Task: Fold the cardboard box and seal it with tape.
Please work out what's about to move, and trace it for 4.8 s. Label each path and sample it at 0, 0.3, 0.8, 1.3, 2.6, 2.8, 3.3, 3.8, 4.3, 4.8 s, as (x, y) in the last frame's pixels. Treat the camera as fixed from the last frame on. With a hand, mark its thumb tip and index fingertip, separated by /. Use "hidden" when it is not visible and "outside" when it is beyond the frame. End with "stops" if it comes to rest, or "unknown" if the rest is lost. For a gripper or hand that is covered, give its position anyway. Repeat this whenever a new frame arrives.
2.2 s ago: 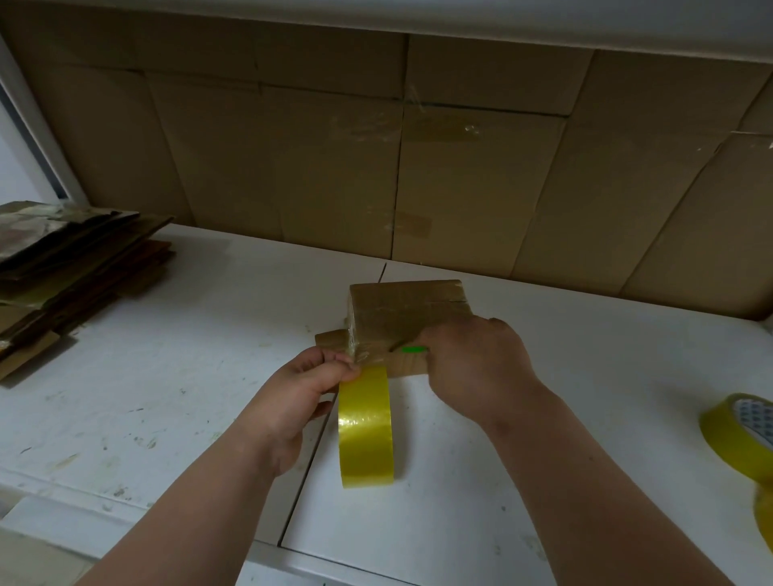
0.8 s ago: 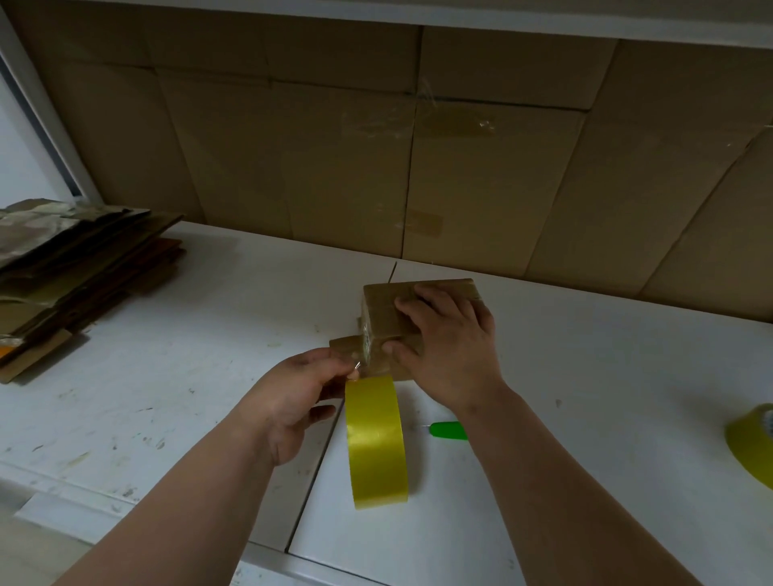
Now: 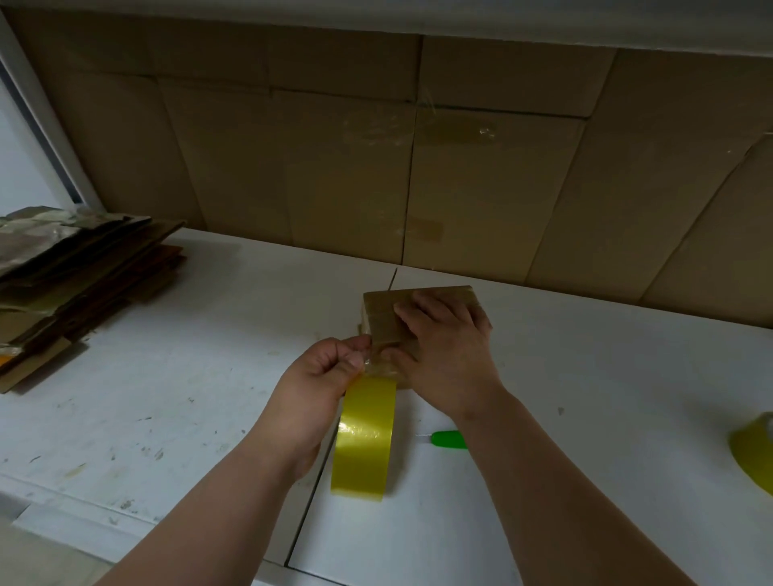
small brown cardboard box: (417, 332) (427, 326) (387, 331) (373, 343) (345, 363) stops
yellow tape roll: (364, 436) (361, 432) (342, 391) (327, 419) (328, 454) (362, 482) (468, 440) (469, 413) (471, 365) (478, 358)
left hand: (359, 355)/(369, 372) (363, 345)/(361, 371) (306, 329)/(313, 341) (306, 339)/(320, 351) (254, 355)/(275, 367) (234, 358)/(249, 364) (213, 341)/(212, 354) (233, 362)/(175, 355) (248, 353)/(199, 341) (242, 372)/(239, 366)
right hand: (384, 349)/(395, 307) (431, 332)/(461, 292) (428, 357)/(437, 298) (374, 369)/(400, 324) (319, 534)/(334, 499) (353, 531)/(368, 514) (469, 413)/(480, 419) (472, 382)/(478, 387) (455, 316)/(463, 336) (457, 310)/(471, 332)

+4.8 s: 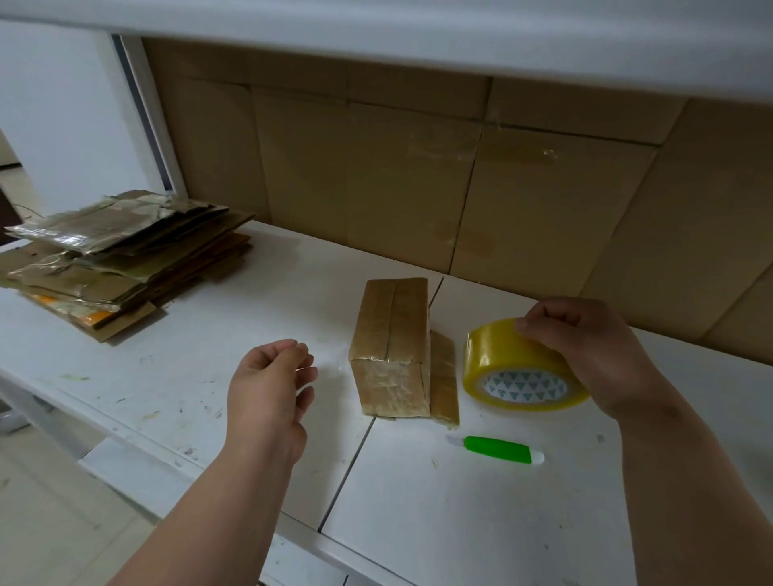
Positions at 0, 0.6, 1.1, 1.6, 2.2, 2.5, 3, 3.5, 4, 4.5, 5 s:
small brown cardboard box: (394, 348) (394, 348) (408, 354) (412, 352) (409, 354) (409, 354) (409, 353) (408, 351) (425, 314) (432, 321) (432, 325)
yellow tape roll: (523, 366) (510, 391) (485, 401) (475, 409) (470, 408) (469, 409) (467, 408) (463, 406) (423, 403) (415, 398) (406, 422)
left hand: (300, 351)/(299, 345) (350, 351)/(339, 339) (390, 346)/(387, 353) (406, 347)/(386, 343) (374, 360)/(394, 342) (370, 363)/(387, 338) (394, 365)/(392, 344) (386, 361)/(372, 334) (375, 314)/(378, 284) (399, 327)/(392, 290) (397, 321)/(388, 279)
right hand: (507, 318)/(519, 340) (490, 348)/(502, 365) (461, 361)/(470, 367) (421, 340)/(457, 371) (411, 365)/(443, 364) (419, 371)/(440, 366) (423, 369)/(442, 369) (414, 363)/(441, 364) (400, 378)/(397, 363) (408, 399)/(419, 356) (404, 417)/(394, 403)

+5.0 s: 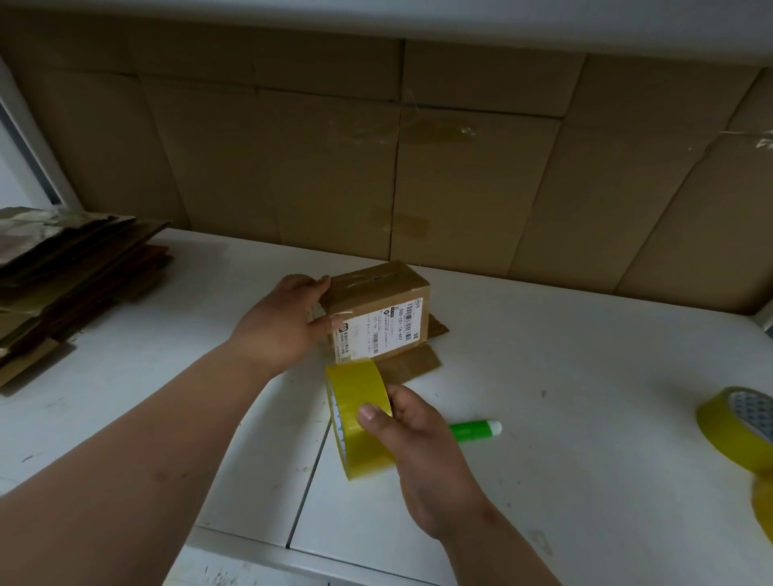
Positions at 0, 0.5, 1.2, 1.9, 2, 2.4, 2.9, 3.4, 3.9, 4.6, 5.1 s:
green utility knife: (469, 431) (469, 431) (457, 424) (392, 342) (381, 340) (364, 338) (374, 334) (420, 371) (409, 365) stops
left hand: (340, 315)/(326, 273) (326, 336)/(323, 329) (332, 354)/(338, 361) (330, 355)/(339, 360) (330, 357)/(338, 360) (332, 354)/(341, 358) (334, 352)/(337, 360) (337, 358)/(339, 358) (333, 352)/(339, 356) (341, 326)/(340, 295) (344, 344)/(343, 299)
right hand: (359, 413)/(347, 400) (353, 410)/(349, 401) (459, 422)/(444, 407) (383, 343)/(373, 333) (374, 339)/(362, 329) (364, 336)/(352, 327) (383, 331)/(381, 331) (419, 380)/(417, 357) (334, 344)/(336, 355) (350, 344)/(348, 352) (378, 350)/(373, 347)

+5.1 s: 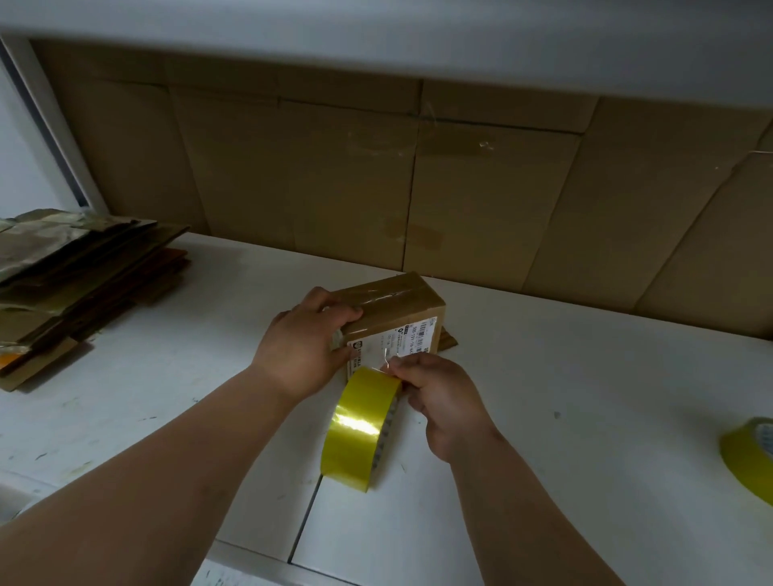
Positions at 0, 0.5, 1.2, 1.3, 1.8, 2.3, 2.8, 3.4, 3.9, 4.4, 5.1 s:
small brown cardboard box: (385, 324) (383, 321) (382, 316) (383, 315) (348, 318) (348, 310) (281, 288) (259, 285) (265, 289) (242, 275) (221, 265)
yellow tape roll: (361, 429) (360, 427) (362, 423) (362, 422) (366, 416) (364, 418) (324, 392) (308, 366) (294, 364) (246, 345) (201, 336)
left hand: (354, 355)/(355, 309) (333, 356)/(352, 316) (380, 348)/(358, 319) (373, 341)/(357, 316) (303, 308)/(294, 288) (295, 316)/(280, 312) (251, 329)/(251, 336) (242, 252)/(232, 260) (196, 258)/(197, 237) (210, 270)/(213, 263) (186, 261)/(188, 236)
right hand: (388, 363)/(383, 360) (388, 361)/(384, 346) (386, 359)/(383, 355) (389, 360)/(385, 357) (399, 355)/(399, 360) (356, 350)/(358, 356) (348, 333)/(348, 333) (335, 311)/(331, 311) (302, 306)/(302, 309) (250, 291)/(246, 297) (236, 284)/(236, 301)

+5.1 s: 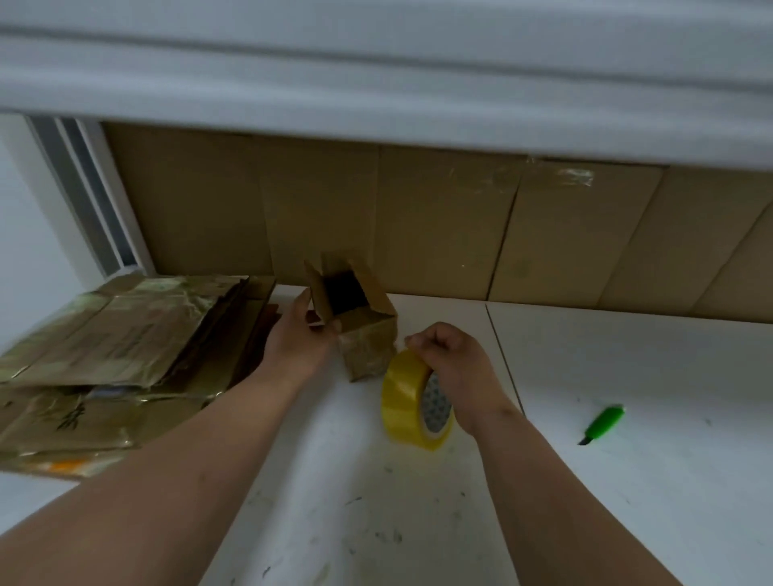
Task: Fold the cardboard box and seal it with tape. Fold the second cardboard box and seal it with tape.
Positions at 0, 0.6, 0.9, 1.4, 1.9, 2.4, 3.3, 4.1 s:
yellow tape roll: (418, 400) (381, 430) (448, 453) (540, 524) (538, 505) (518, 489) (526, 486) (526, 486)
wider cardboard box with white label and old tape: (127, 332) (127, 332) (127, 332) (127, 332) (127, 332) (127, 332) (138, 325) (245, 346)
left hand: (340, 319)/(325, 291) (299, 348)/(280, 315) (317, 391)/(312, 366) (540, 450)/(533, 435) (530, 437)/(553, 454) (459, 414)/(455, 397) (99, 372)/(115, 334) (33, 338)/(67, 332)
right hand: (414, 338)/(417, 355) (384, 363)/(389, 382) (447, 369)/(445, 387) (545, 432)/(547, 452) (550, 457)/(556, 424) (525, 486)/(515, 424) (226, 428)/(226, 419) (283, 392)/(369, 315)

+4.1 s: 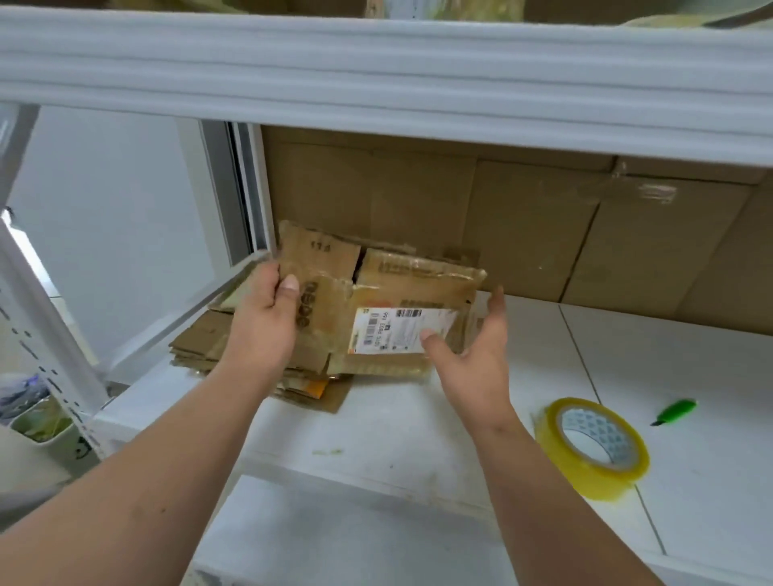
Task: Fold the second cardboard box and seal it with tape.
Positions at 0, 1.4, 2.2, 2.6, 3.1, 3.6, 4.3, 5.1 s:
yellow tape roll: (593, 447) (593, 447) (593, 447) (593, 447) (593, 447) (576, 440) (587, 370) (487, 361)
wider cardboard box with white label and old tape: (374, 308) (491, 414) (479, 418) (476, 415) (477, 416) (485, 415) (490, 422) (488, 443)
left hand: (289, 272)/(303, 271) (447, 371)/(439, 360) (431, 363)/(436, 352) (431, 365)/(432, 351) (427, 366)/(434, 351) (430, 362)/(435, 354) (431, 370)/(439, 352) (434, 358)/(438, 350)
right hand: (425, 330)/(487, 283) (529, 391)/(528, 388) (521, 387)/(526, 375) (534, 388)/(509, 364) (539, 387)/(512, 365) (591, 412)/(597, 391) (607, 384)/(601, 387) (484, 397)/(489, 392)

